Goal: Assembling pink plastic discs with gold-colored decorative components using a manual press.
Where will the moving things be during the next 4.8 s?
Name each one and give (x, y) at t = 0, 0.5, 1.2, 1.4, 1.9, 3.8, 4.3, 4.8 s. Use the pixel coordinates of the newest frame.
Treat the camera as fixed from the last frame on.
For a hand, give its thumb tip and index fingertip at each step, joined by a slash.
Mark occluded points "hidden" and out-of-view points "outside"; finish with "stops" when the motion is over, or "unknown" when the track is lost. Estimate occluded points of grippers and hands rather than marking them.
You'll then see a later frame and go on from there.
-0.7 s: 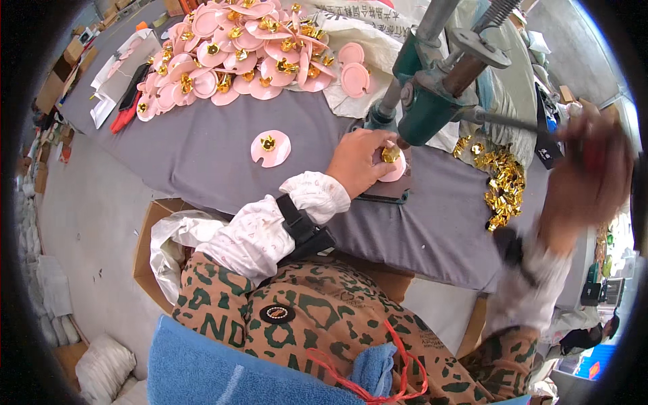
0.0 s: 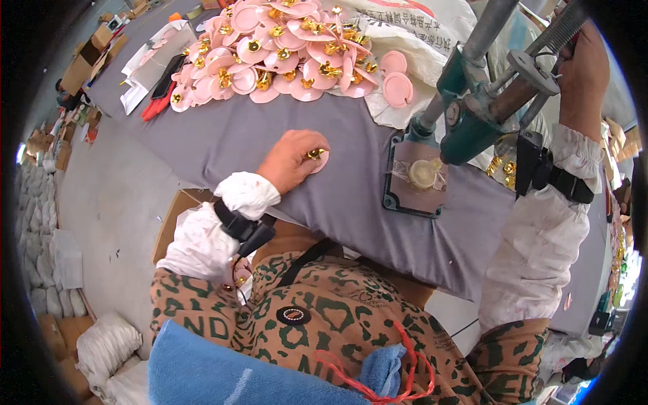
manual press lever with red grip: (545, 93) (545, 99) (544, 105) (537, 92) (547, 96) hidden (512, 211) (552, 95)
pink disc with gold ornament: hidden hidden (388, 135) (417, 170) (434, 171) (327, 138) stops
pink disc with gold ornament: hidden hidden hidden hidden hidden (424, 168) (432, 176) (397, 156)
left hand: (320, 163)/(326, 147) (215, 208)/(219, 188) (382, 135)/(389, 113) (407, 172)/(408, 157) (430, 176)/(427, 155) (419, 171)/(417, 152) (430, 177)/(432, 147) (395, 163)/(396, 128)

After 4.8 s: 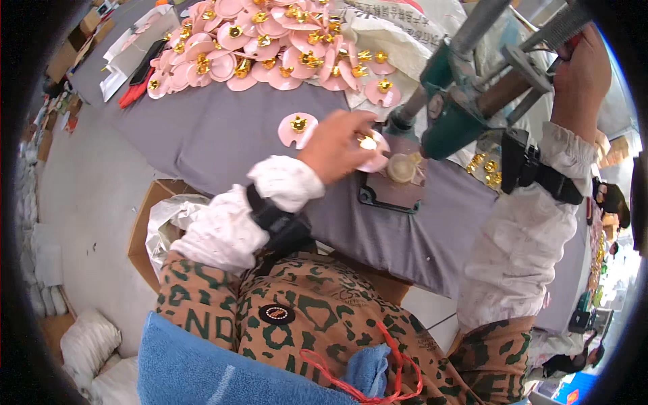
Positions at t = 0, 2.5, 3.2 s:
pink disc with gold ornament: hidden (401, 163) (353, 152)
left hand: (368, 156)/(370, 121) (401, 164)/(396, 135) (352, 156)/(347, 118)

